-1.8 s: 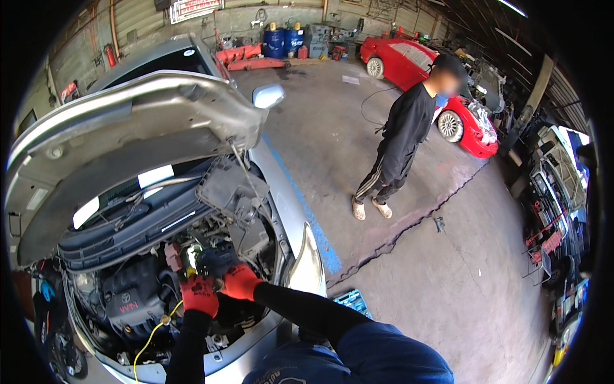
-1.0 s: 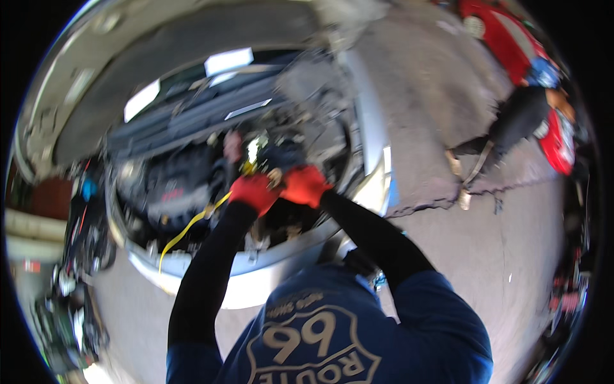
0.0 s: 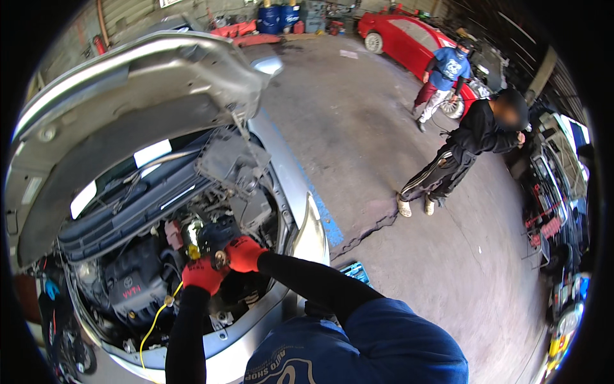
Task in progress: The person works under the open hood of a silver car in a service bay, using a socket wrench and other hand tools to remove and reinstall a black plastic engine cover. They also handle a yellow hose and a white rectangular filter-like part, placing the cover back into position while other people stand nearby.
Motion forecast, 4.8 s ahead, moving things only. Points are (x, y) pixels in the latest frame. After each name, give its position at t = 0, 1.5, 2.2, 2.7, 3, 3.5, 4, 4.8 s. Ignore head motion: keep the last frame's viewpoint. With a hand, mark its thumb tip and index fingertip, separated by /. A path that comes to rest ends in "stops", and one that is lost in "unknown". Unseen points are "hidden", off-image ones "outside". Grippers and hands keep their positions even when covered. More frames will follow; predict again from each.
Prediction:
left hand: (225, 270)/(215, 263) (226, 263)/(213, 258) (227, 265)/(215, 257) (226, 265)/(214, 254) (225, 263)/(214, 254) (219, 259)/(216, 244) (219, 256)/(212, 239) (221, 262)/(213, 246)

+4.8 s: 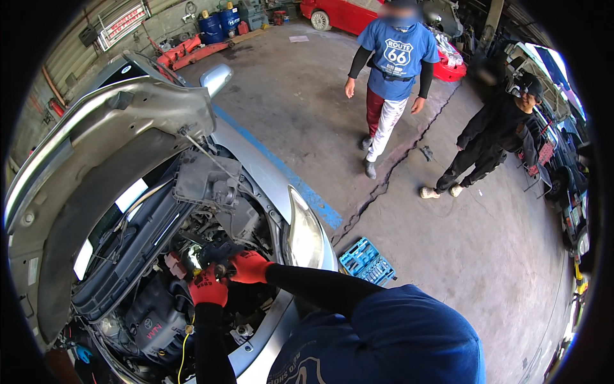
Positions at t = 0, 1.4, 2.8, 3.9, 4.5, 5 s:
metal ratchet socket wrench: (220, 274) (220, 269) (214, 284) (217, 298) (218, 296) hidden
left hand: (223, 279)/(212, 266) (211, 258)/(200, 251) (204, 271)/(189, 261) (218, 297)/(208, 292) (218, 297)/(207, 291) (245, 302)/(251, 301)
right hand: (235, 277)/(236, 266) (364, 288)/(371, 286) (376, 291)/(375, 294) (369, 288)/(370, 289) (366, 286)/(367, 288) (352, 287)/(358, 283)

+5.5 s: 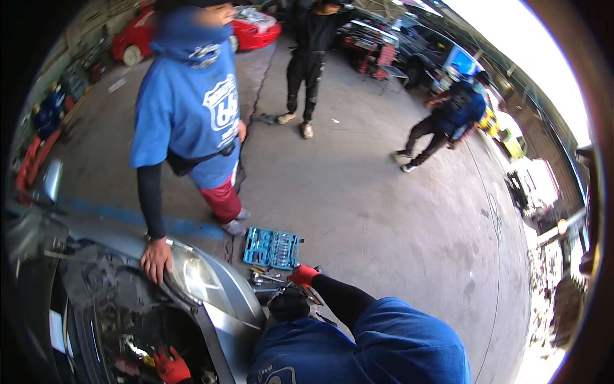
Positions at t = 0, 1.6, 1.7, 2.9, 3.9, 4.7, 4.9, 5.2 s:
metal ratchet socket wrench: hidden hidden hidden (175, 359) (163, 376) (162, 369) (164, 370) (166, 373)
left hand: (170, 349)/(159, 349) (176, 355)/(163, 354) (176, 355)/(163, 354) (176, 356)/(164, 353) (183, 368)/(165, 349) (180, 350)/(167, 348) (177, 349)/(168, 352) (170, 349)/(167, 355)
right hand: (288, 279)/(296, 274) (298, 277)/(305, 274) (297, 276)/(304, 273) (298, 275)/(304, 273) (291, 288)/(293, 287) (314, 302)/(316, 301) (299, 290)/(302, 288) (240, 269)/(241, 262)

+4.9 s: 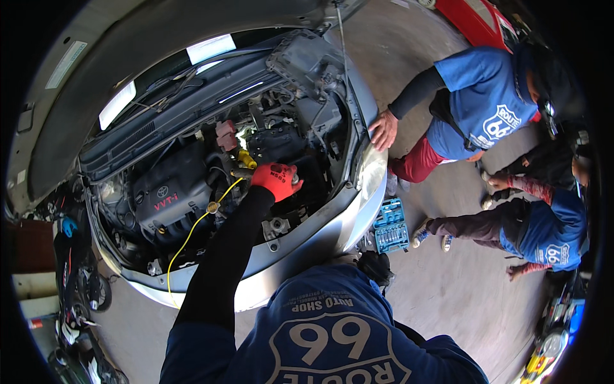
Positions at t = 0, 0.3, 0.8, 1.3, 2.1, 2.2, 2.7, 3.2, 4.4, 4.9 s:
metal ratchet socket wrench: (263, 176) (259, 178) (291, 194) (266, 178) hidden hidden hidden hidden (262, 233) (248, 241)
left hand: (299, 181)/(287, 174) (292, 174)/(279, 174) (272, 185)/(263, 177) (270, 185)/(266, 174) (276, 151)/(279, 136) (276, 144)/(276, 130) (277, 139)/(277, 125) (274, 157)/(275, 141) (269, 237)/(253, 223) (255, 242)/(245, 229)
right hand: (391, 269)/(390, 270) (399, 209)/(398, 207) (362, 113)/(366, 112) (376, 161)/(378, 155) (319, 343)/(320, 343) (317, 344)/(318, 344) (317, 345)/(319, 345) (358, 334)/(355, 337) (376, 217)/(379, 217) (389, 237)/(391, 241)

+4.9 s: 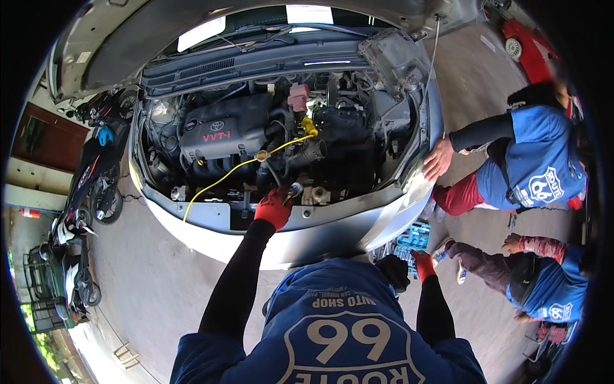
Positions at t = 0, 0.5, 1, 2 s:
metal ratchet socket wrench: (287, 197) (280, 193) (275, 190) (267, 194)
left hand: (290, 203)/(286, 187) (284, 198)/(284, 184) (275, 198)/(275, 184) (245, 256)/(246, 255)
right hand: (411, 252)/(411, 258) (373, 326)/(368, 328) (367, 318)/(363, 317) (309, 255)/(315, 255)

